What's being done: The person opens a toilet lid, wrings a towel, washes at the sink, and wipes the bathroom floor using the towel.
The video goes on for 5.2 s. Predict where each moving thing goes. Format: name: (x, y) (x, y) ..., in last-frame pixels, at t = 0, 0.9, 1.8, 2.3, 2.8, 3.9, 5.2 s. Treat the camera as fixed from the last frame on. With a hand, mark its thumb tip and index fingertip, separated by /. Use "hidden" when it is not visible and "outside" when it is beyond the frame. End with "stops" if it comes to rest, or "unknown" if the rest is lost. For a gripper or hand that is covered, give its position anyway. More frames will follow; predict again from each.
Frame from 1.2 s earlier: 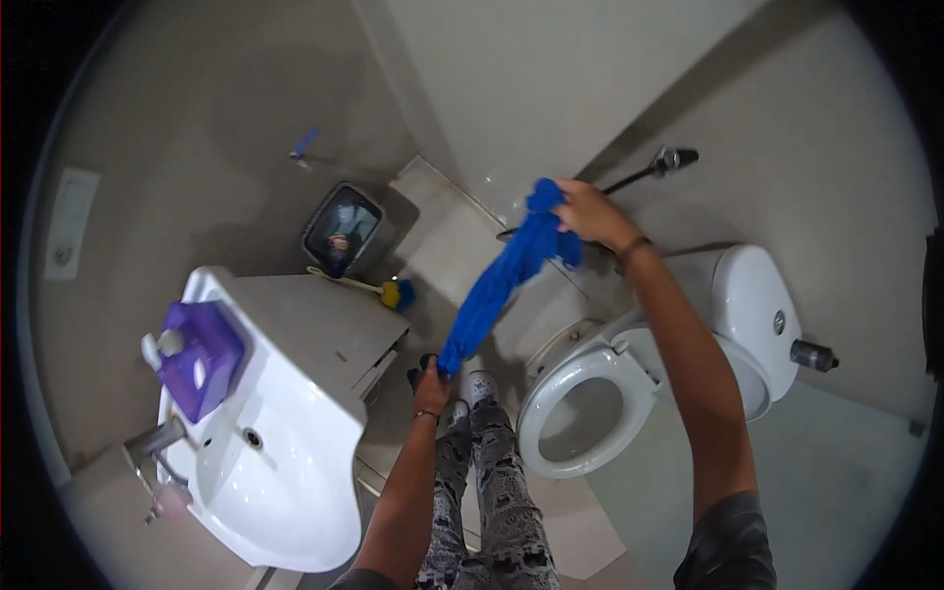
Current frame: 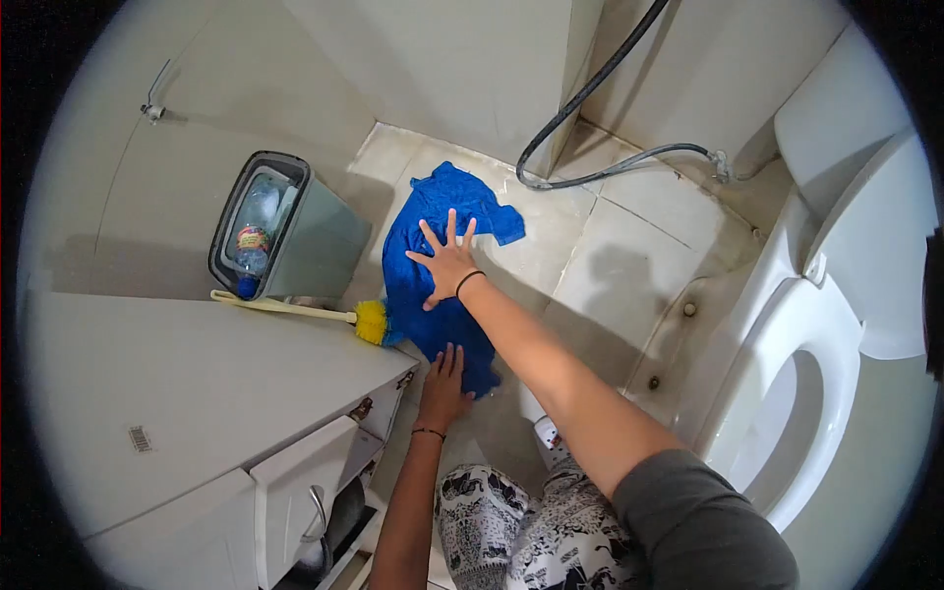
blue towel: (435, 268) (528, 262) (614, 287) (610, 283) (605, 288) (475, 381) (590, 312)
yellow and blue toilet brush: (325, 314) (325, 314) (373, 306) (379, 284) (329, 293) (331, 304) (325, 325)
left hand: (475, 394)/(462, 346) (446, 315)/(449, 299) (387, 291)/(389, 298) (407, 288)/(406, 275) (360, 289)/(348, 275) (371, 282)/(345, 276) (573, 342)/(618, 298)
right hand: (431, 306)/(413, 255) (550, 254)/(544, 234) (628, 268)/(644, 262) (618, 275)/(632, 266) (597, 280)/(637, 254) (497, 411)/(469, 406) (767, 510)/(805, 485)

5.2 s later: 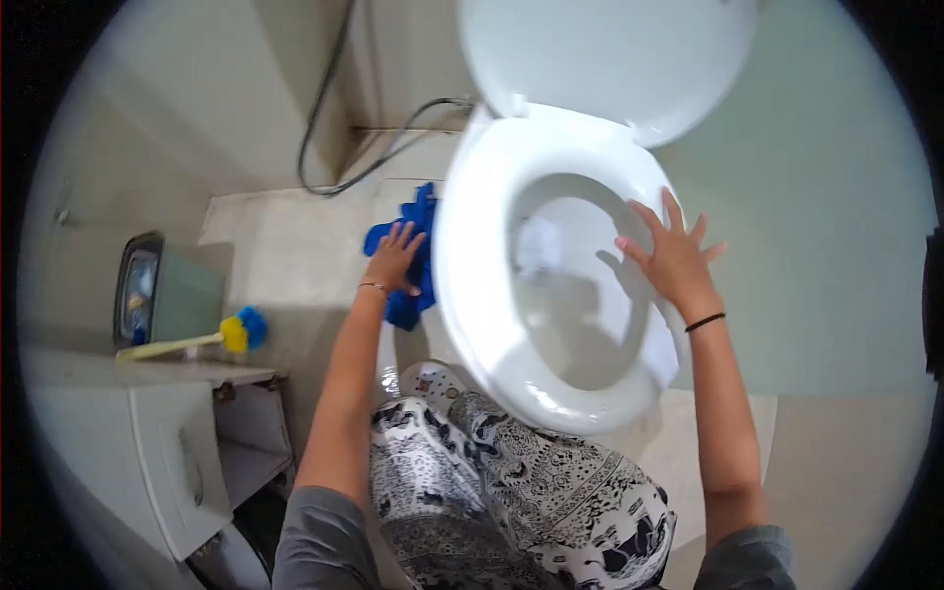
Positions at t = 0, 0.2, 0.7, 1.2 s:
blue towel: (409, 258) (367, 242) (396, 312) (428, 378)
left hand: (410, 291)/(423, 234) (434, 305)/(434, 274) (492, 354)/(478, 322) (536, 409)/(521, 376)
right hand: (617, 240)/(631, 206) (632, 264)/(652, 225) (618, 272)/(627, 232) (593, 256)/(608, 228)

